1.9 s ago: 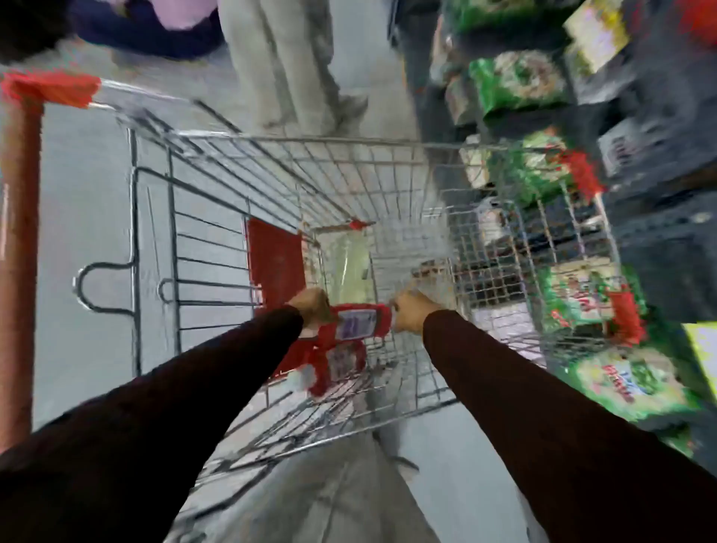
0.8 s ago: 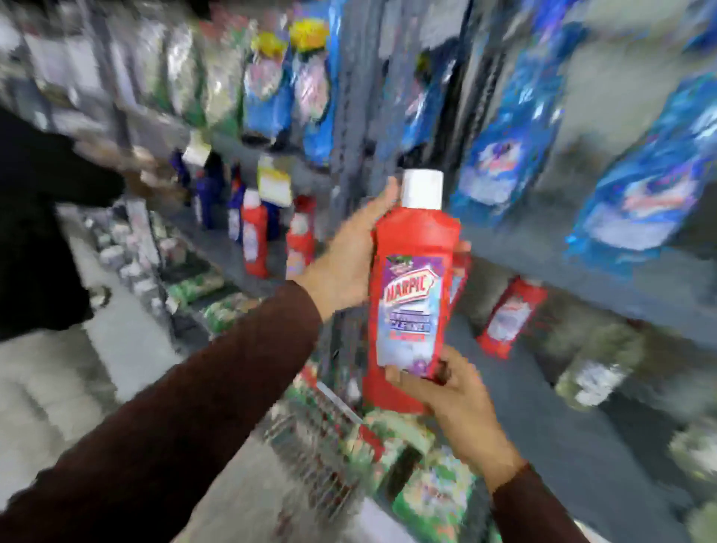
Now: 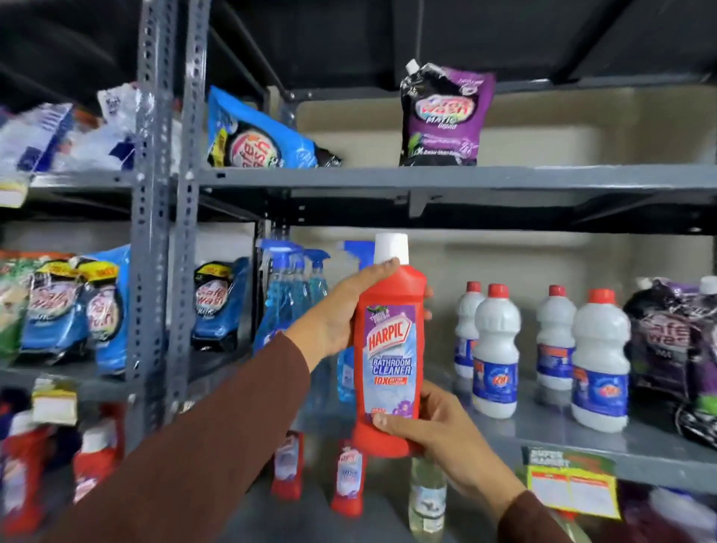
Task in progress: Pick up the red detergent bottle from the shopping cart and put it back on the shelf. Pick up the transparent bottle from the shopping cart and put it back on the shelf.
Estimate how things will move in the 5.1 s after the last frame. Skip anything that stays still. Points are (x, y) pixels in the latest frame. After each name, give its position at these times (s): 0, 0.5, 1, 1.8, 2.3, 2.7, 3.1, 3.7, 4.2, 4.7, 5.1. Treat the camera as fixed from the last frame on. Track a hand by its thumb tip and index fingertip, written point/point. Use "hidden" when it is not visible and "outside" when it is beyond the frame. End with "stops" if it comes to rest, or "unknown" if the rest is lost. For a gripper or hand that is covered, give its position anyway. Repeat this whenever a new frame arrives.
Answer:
red Harpic detergent bottle: (390, 353) (234, 535) (228, 511) (239, 497) stops
transparent bleach bottle with red cap: outside outside outside outside outside outside outside (371, 371) (505, 369) outside outside
left hand: (404, 268)/(419, 283) (271, 508)/(262, 492) outside outside outside outside outside (362, 298)/(384, 295) (520, 316)/(536, 317) outside outside
right hand: (374, 428)/(374, 394) outside outside outside outside unknown

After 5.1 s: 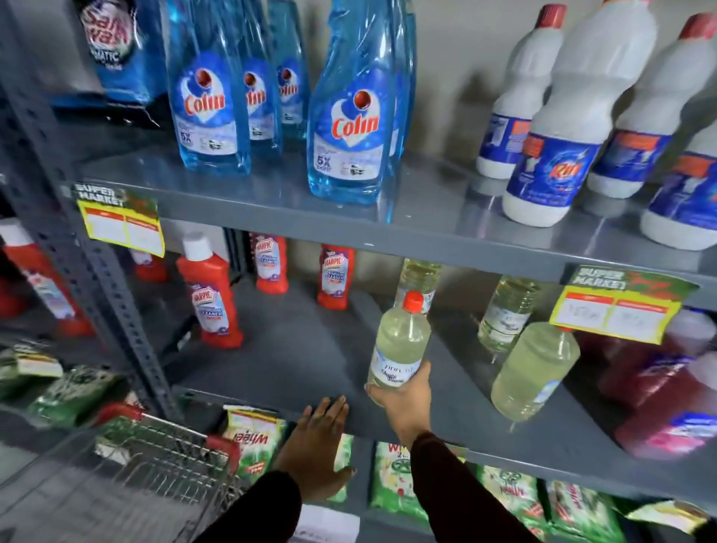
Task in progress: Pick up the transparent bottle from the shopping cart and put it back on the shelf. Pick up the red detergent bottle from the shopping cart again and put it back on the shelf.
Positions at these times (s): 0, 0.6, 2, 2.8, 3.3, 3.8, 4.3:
red Harpic detergent bottle: hidden hidden outside outside outside (284, 348) (281, 311)
transparent bleach bottle with red cap: (399, 346) (388, 329) hidden (384, 328) stops
left hand: (355, 465)/(345, 400) (354, 454)/(347, 398) outside unknown
right hand: (368, 391)/(402, 366) (358, 378)/(393, 355) outside (262, 202)/(258, 161) (365, 231)/(363, 161) (279, 403)/(283, 373) (278, 361)/(284, 337)

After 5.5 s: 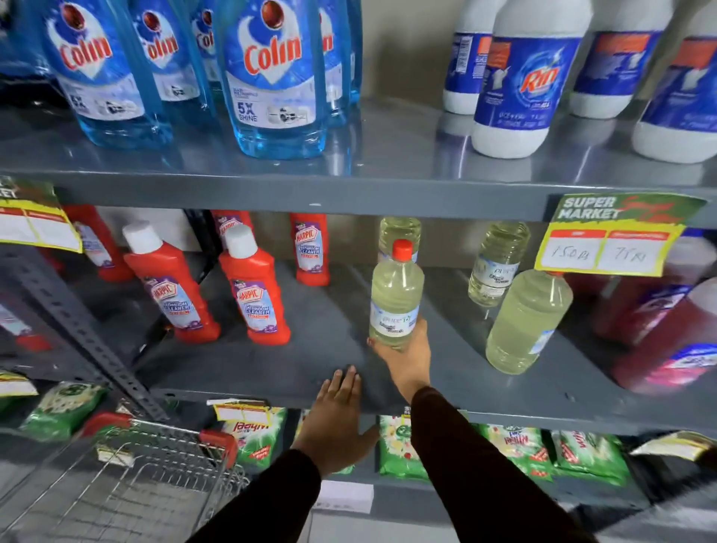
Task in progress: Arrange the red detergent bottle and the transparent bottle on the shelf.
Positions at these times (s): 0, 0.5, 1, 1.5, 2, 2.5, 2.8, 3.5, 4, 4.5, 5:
red Harpic detergent bottle: (170, 287) (170, 287) (170, 287) (170, 287) (170, 287) (170, 287) (173, 289) (208, 285) (215, 286) (202, 288) (202, 288)
red Harpic detergent bottle: (254, 289) (254, 289) (254, 289) (264, 287) (298, 289) stops
transparent bleach bottle with red cap: (395, 296) (408, 298) (406, 306) stops
left hand: (377, 421)/(356, 368) (378, 418)/(357, 368) (278, 407)/(268, 367) (262, 404)/(248, 363) (266, 398)/(251, 362) (200, 396)/(188, 365) (194, 404)/(177, 366) (194, 405)/(174, 366) (193, 407)/(174, 368) (294, 424)/(291, 406) (479, 430)/(451, 406)
right hand: (371, 344)/(400, 323) (380, 346)/(415, 322) (312, 374)/(326, 348) (265, 343)/(282, 320) (292, 345)/(311, 321) (287, 362)/(295, 359) (198, 345)/(210, 317) (214, 338)/(225, 315) (215, 338)/(231, 313) (324, 377)/(327, 359) (505, 372)/(525, 334)

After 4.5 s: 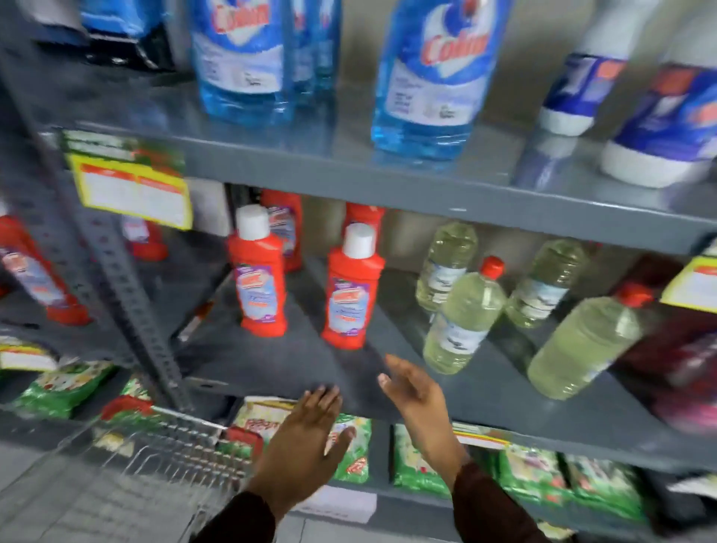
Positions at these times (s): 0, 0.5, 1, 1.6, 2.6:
transparent bleach bottle with red cap: (587, 344) (583, 346) (576, 341) stops
left hand: (352, 431)/(341, 410) (539, 456)/(503, 427) (540, 462)/(513, 417) (548, 456)/(520, 404) (544, 459)/(523, 404)
right hand: (382, 384)/(384, 365) (557, 398)/(577, 361) (531, 371)/(572, 375) (526, 365)/(583, 375) (533, 376)/(583, 371)

